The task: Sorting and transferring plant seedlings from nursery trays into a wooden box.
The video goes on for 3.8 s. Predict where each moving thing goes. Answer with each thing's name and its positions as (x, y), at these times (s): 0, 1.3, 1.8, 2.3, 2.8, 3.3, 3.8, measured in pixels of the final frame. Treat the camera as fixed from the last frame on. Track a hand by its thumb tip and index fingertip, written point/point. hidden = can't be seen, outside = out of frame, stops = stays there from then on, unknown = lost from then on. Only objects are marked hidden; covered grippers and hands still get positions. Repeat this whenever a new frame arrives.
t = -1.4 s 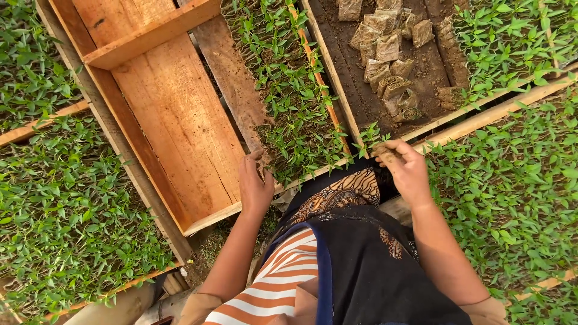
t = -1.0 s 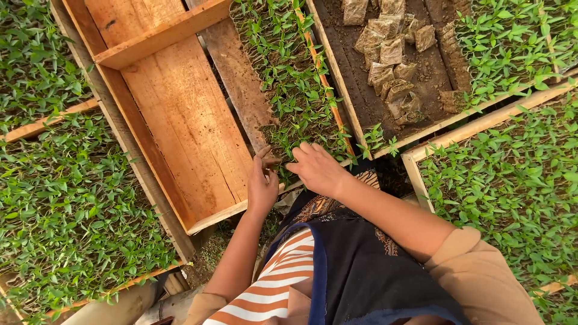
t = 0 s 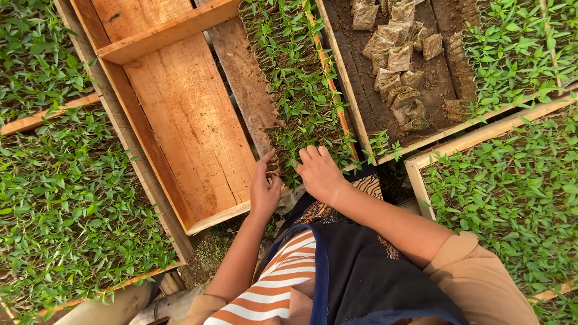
bunch of bagged seedlings: (456, 109) (456, 109) (456, 109) (445, 107) (445, 106) (416, 113) (357, 145)
left hand: (273, 178)/(273, 150) (274, 177)/(271, 153) (277, 176)/(274, 153) (254, 168)/(247, 149) (260, 167)/(260, 154) (319, 154)/(325, 139) (355, 124)/(351, 147)
right hand: (299, 170)/(306, 167) (302, 166)/(289, 163) (295, 165)/(297, 163) (428, 123)/(420, 107) (449, 120)/(445, 106) (416, 112)/(419, 101) (416, 127)/(400, 130)

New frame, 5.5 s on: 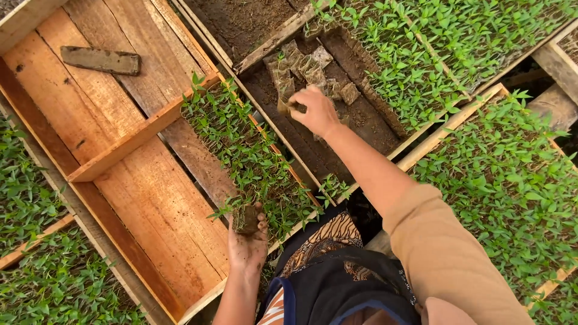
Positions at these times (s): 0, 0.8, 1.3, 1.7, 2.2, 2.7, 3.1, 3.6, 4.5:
bunch of bagged seedlings: (245, 218) (260, 224) (263, 228) (285, 201) (291, 199) (290, 197) (297, 195) (321, 231) (214, 205)
small cluster of bagged seedlings: (332, 188) (332, 188) (328, 180) (318, 182) (317, 195) (318, 194) (311, 193) hidden hidden
left hand: (231, 213)/(250, 206) (250, 219)/(266, 213) (253, 222)/(270, 215) (275, 196)/(293, 183) (274, 191)/(288, 188) (273, 189)/(290, 190) (277, 189)/(298, 188) (308, 199)/(324, 207) (241, 218)/(203, 194)
right hand: (289, 110)/(289, 107) (340, 184)/(326, 173) (334, 179)/(334, 171) (319, 180)/(333, 159) (315, 199)/(319, 183) (315, 200)/(312, 194) (352, 227)/(354, 219) (339, 265)/(319, 208) (310, 239)/(301, 194)

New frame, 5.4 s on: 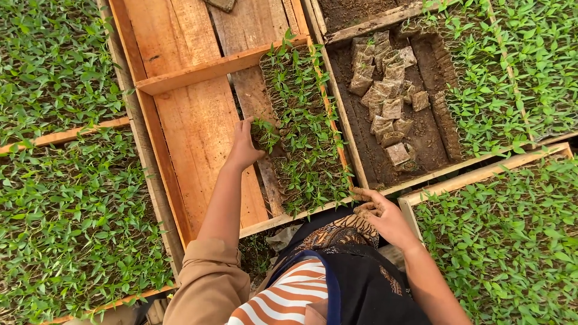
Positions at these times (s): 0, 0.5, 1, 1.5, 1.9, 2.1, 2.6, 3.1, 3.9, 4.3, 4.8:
bunch of bagged seedlings: (264, 135) (276, 140) stops
bunch of seedlings in soil bags: hidden hidden hidden (422, 19) (422, 19) (422, 19) (427, 22) (426, 104) (361, 159) (362, 165) (357, 165)
left hand: (264, 155)/(255, 119) (260, 150)/(259, 114) (268, 131)/(263, 122) (250, 157)/(240, 147) (257, 155)/(244, 138) (258, 154)/(244, 139) (255, 161)/(241, 147) (235, 148)/(228, 132) (347, 143)/(366, 141) (347, 143)/(360, 151) (330, 150)/(345, 153)
right hand: (359, 209)/(356, 186) (359, 210)/(359, 188) (352, 208)/(350, 191) (415, 162)/(412, 150) (415, 96)/(417, 89) (419, 62)/(430, 41) (417, 47)/(430, 25) (408, 114)/(433, 102) (357, 181)/(368, 165) (367, 182)/(377, 169) (360, 182)/(368, 173)

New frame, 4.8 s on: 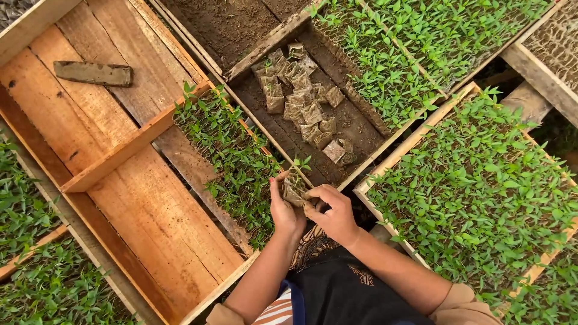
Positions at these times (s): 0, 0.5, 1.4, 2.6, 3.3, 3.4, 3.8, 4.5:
bunch of seedlings in soil bags: (294, 189) (259, 189) (264, 201) (269, 186) (277, 194) (282, 197) (281, 198) (275, 200)
small soil bag: hidden (293, 129) (275, 112) stops
small soil bag with sprout: hidden hidden (357, 67) (324, 112) (299, 183) (301, 188) (316, 178) (333, 162)
left hand: (270, 181)/(287, 176) (249, 181)/(260, 176) (253, 191)/(262, 191) (257, 172)/(270, 175) (267, 175)/(280, 169) (272, 183)/(283, 180) (269, 187)/(278, 188) (265, 190)/(272, 191)
right hand: (303, 202)/(306, 192) (302, 132)/(304, 124) (361, 70)/(353, 60) (332, 107)/(334, 106) (302, 195)/(300, 183) (300, 199)/(301, 194) (329, 182)/(330, 180) (334, 170)/(340, 157)

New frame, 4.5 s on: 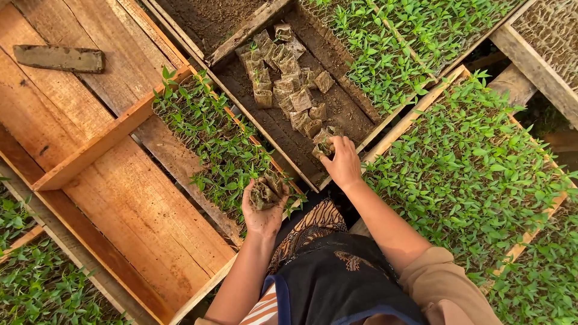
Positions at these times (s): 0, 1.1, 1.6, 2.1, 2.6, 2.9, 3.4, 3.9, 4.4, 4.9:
bunch of seedlings in soil bags: (266, 192) (270, 190) (240, 198) (254, 197) (257, 195) (256, 196) (269, 181) (271, 194) (280, 196) (266, 182)
small soil bag: hidden (290, 179) (274, 113) (268, 111) stops
bagged seedling: hidden hidden hidden (336, 42) (331, 44) (321, 60) (289, 164) (295, 176) (292, 190) hidden
left hand: (254, 182)/(262, 183) (260, 177)/(269, 177) (228, 185)/(243, 173) (239, 184)/(256, 177) (244, 181)/(258, 175) (245, 183)/(258, 176) (256, 170)/(267, 168) (262, 177)/(275, 177) (277, 180)/(296, 179) (258, 165)/(272, 166)
right hand: (325, 158)/(330, 145) (291, 188)/(288, 178) (275, 119)/(273, 112) (332, 49)/(337, 42) (331, 49)/(334, 50) (329, 61)/(322, 62) (305, 178)/(299, 170) (307, 190)/(308, 172) (314, 174)/(303, 157) (324, 60)/(331, 49)

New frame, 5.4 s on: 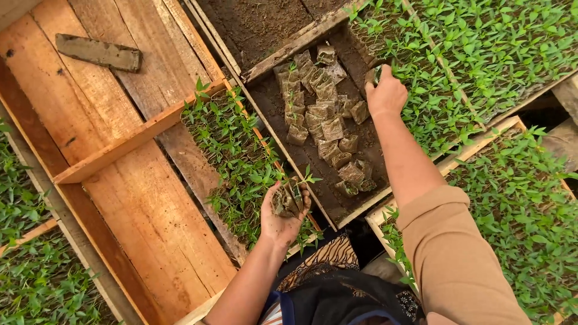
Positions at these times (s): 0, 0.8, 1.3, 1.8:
bunch of seedlings in soil bags: (286, 200) (288, 205) (276, 219) (299, 257)
bagged seedling: (375, 76) (363, 80) (291, 223) hidden
left hand: (279, 183)/(292, 180) (281, 192)/(297, 187) (261, 205)/(279, 199) (282, 231)/(314, 225)
right hand: (371, 83)/(383, 73) (361, 92)/(365, 75) (318, 223)/(290, 216) (325, 275)/(308, 224)

